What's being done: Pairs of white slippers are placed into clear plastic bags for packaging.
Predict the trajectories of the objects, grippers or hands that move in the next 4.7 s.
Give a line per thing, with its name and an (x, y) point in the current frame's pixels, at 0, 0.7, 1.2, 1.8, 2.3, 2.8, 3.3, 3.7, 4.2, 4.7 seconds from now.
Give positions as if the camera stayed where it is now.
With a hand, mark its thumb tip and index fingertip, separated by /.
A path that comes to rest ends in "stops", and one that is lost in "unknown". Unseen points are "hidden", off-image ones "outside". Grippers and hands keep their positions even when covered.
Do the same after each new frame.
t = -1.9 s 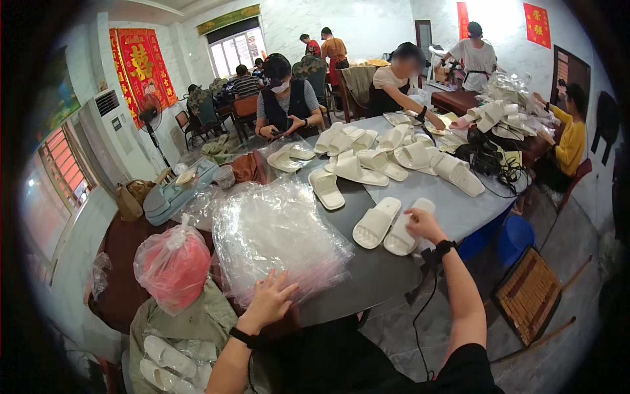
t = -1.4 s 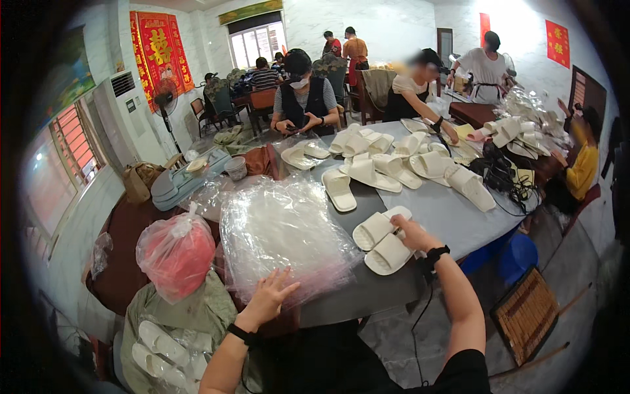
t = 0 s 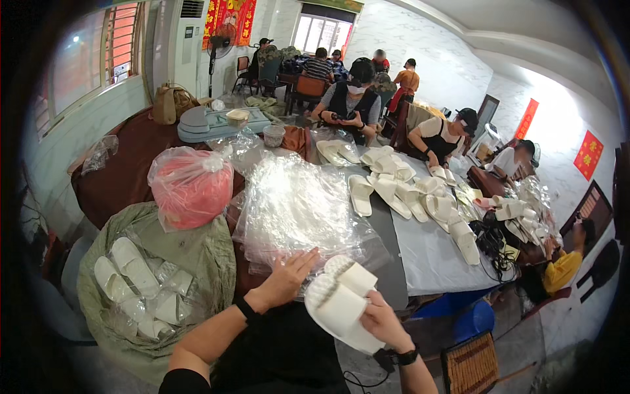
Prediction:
pair of white slippers: (344, 300) (331, 280) (316, 237) (318, 241) (323, 246) (323, 246) (325, 251) (302, 249) (148, 249) (152, 283)
clear plastic bag: (307, 217) (306, 226) (314, 236) (320, 257) (319, 257) (319, 250) (322, 249) (302, 254) (143, 255) (152, 285)
left hand: (298, 279)/(315, 255) (302, 295)/(330, 267) (291, 310)/(322, 281) (273, 295)/(300, 280) (282, 306)/(298, 296) (276, 290)/(279, 283) (305, 302)/(320, 275) (280, 274)/(291, 253) (131, 302)/(118, 278) (181, 320)/(177, 300)
right hand: (360, 316)/(355, 309) (331, 282)/(334, 282) (313, 244)/(316, 233) (331, 285)/(325, 268) (377, 288)/(361, 274) (349, 287)/(353, 278) (349, 279)/(350, 270) (337, 288)/(334, 256) (324, 282)/(325, 264) (316, 285)/(318, 269)

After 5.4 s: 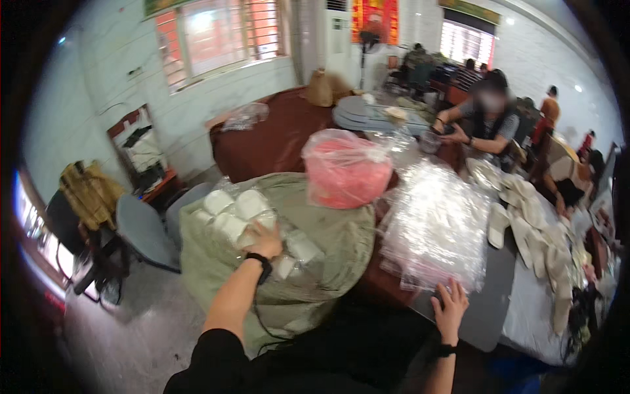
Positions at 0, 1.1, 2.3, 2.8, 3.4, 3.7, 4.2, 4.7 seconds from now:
pair of white slippers: (246, 219) (252, 233) (255, 239) stops
clear plastic bag: (248, 221) (251, 232) (255, 239) stops
left hand: (275, 242)/(275, 222) (269, 277)/(273, 243) (254, 328)/(254, 304) (389, 331)/(422, 310) (397, 294)/(410, 276) stops
right hand: (433, 300)/(440, 286) (419, 293)/(429, 278) (307, 310)/(301, 306) (413, 295)/(427, 272) (484, 285)/(498, 267) (472, 257)/(480, 239) (501, 249)/(504, 239) (497, 259)/(501, 255)

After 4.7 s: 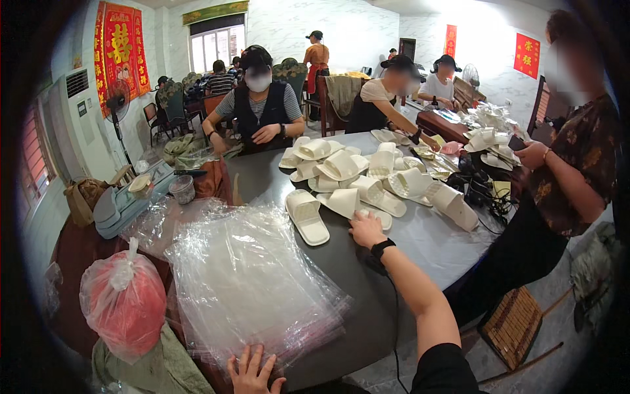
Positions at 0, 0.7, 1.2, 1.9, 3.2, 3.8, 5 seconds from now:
pair of white slippers: (362, 204) (356, 209) (388, 256) (384, 328) (345, 362) (312, 334) (288, 323)
clear plastic bag: (258, 286) (258, 286) (258, 286) (249, 292) (265, 309) (263, 322) (295, 336)
left hand: (280, 378)/(272, 356) (281, 381)/(272, 361) (287, 376)/(281, 357) (274, 364)/(268, 340) (322, 372)/(309, 347) (319, 388)/(349, 369) outside/(304, 384)
right hand: (350, 234)/(351, 225) (351, 217)/(346, 213) (385, 255)/(383, 250) (407, 328)/(396, 320) (340, 366)/(337, 365) (312, 342)/(309, 334) (410, 336)/(394, 325)

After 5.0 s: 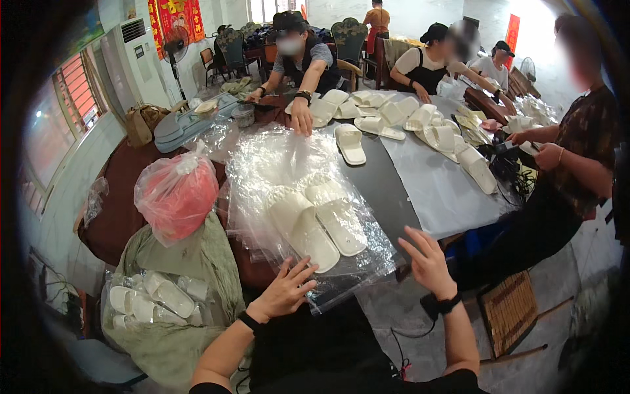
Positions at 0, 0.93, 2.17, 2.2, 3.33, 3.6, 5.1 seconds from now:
pair of white slippers: (317, 225) (320, 231) (123, 313) (130, 313) (155, 312) (155, 312) hidden
clear plastic bag: (320, 234) (321, 234) (126, 323) (132, 321) (155, 312) (155, 312) hidden
clear plastic bag: hidden hidden (294, 189) (294, 189) (294, 189) (313, 199) (308, 199)
left hand: (303, 299)/(315, 284) (289, 271)/(285, 276) outside/(199, 382) outside/(202, 382) (237, 332)/(225, 297) (284, 298)/(287, 264) (310, 276)/(306, 258)
right hand: (414, 259)/(403, 240) (365, 253)/(368, 232) (161, 308)/(145, 313) (161, 314)/(147, 321) (288, 233)/(276, 208) (330, 230)/(323, 218) (441, 180)/(449, 167)

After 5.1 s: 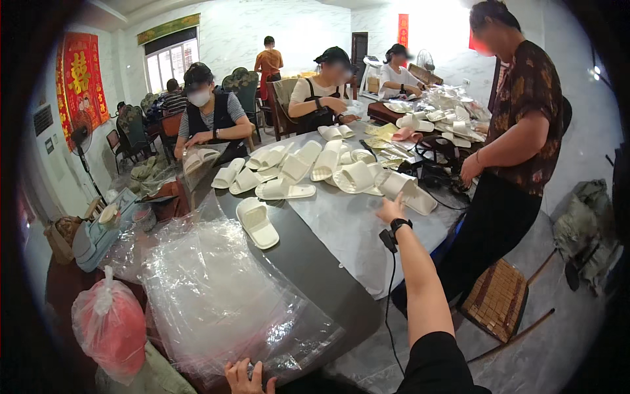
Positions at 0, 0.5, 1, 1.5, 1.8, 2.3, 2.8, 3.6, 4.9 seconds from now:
pair of white slippers: (406, 191) (400, 207) (357, 259) (351, 264) stops
pair of white slippers: (358, 177) (358, 177) (358, 177) (358, 177) (358, 177) (354, 185) (332, 207) (320, 223) (308, 234)
clear plastic bag: (236, 300) (238, 297) (239, 294) (234, 293) (229, 290) (229, 300) (235, 295) (237, 294) (225, 298)
right hand: (375, 215)/(380, 198) (379, 218)/(379, 212) (347, 283)/(336, 264) (324, 243)/(318, 230) (336, 220)/(332, 199) (356, 200)/(354, 195) (336, 211)/(332, 205) (334, 222)/(326, 220) (312, 220)/(305, 217)

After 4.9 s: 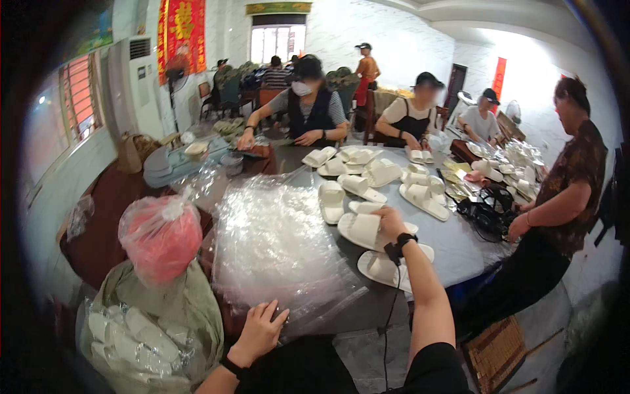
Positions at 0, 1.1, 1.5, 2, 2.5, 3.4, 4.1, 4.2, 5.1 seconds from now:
pair of white slippers: (370, 227) (329, 354) (334, 327) (304, 317) (310, 291) (288, 283) (288, 283) (288, 283) (285, 252)
clear plastic bag: (283, 251) (275, 252) (284, 258) (280, 257) (286, 256) (287, 279) (292, 297) (293, 297) (288, 249)
left hand: (279, 327)/(287, 310) (284, 316)/(284, 289) (302, 335)/(317, 309) (307, 338)/(329, 313) (319, 346)/(347, 326) (281, 367)/(286, 328) (252, 348)/(259, 340) (253, 346)/(258, 339) (193, 359)/(178, 341)
right hand: (375, 218)/(370, 214) (360, 336)/(339, 333) (353, 312)/(342, 301) (315, 309)/(313, 298) (322, 295)/(323, 275) (333, 326)/(330, 305) (359, 338)/(339, 326) (354, 333)/(339, 324) (330, 278)/(319, 264)

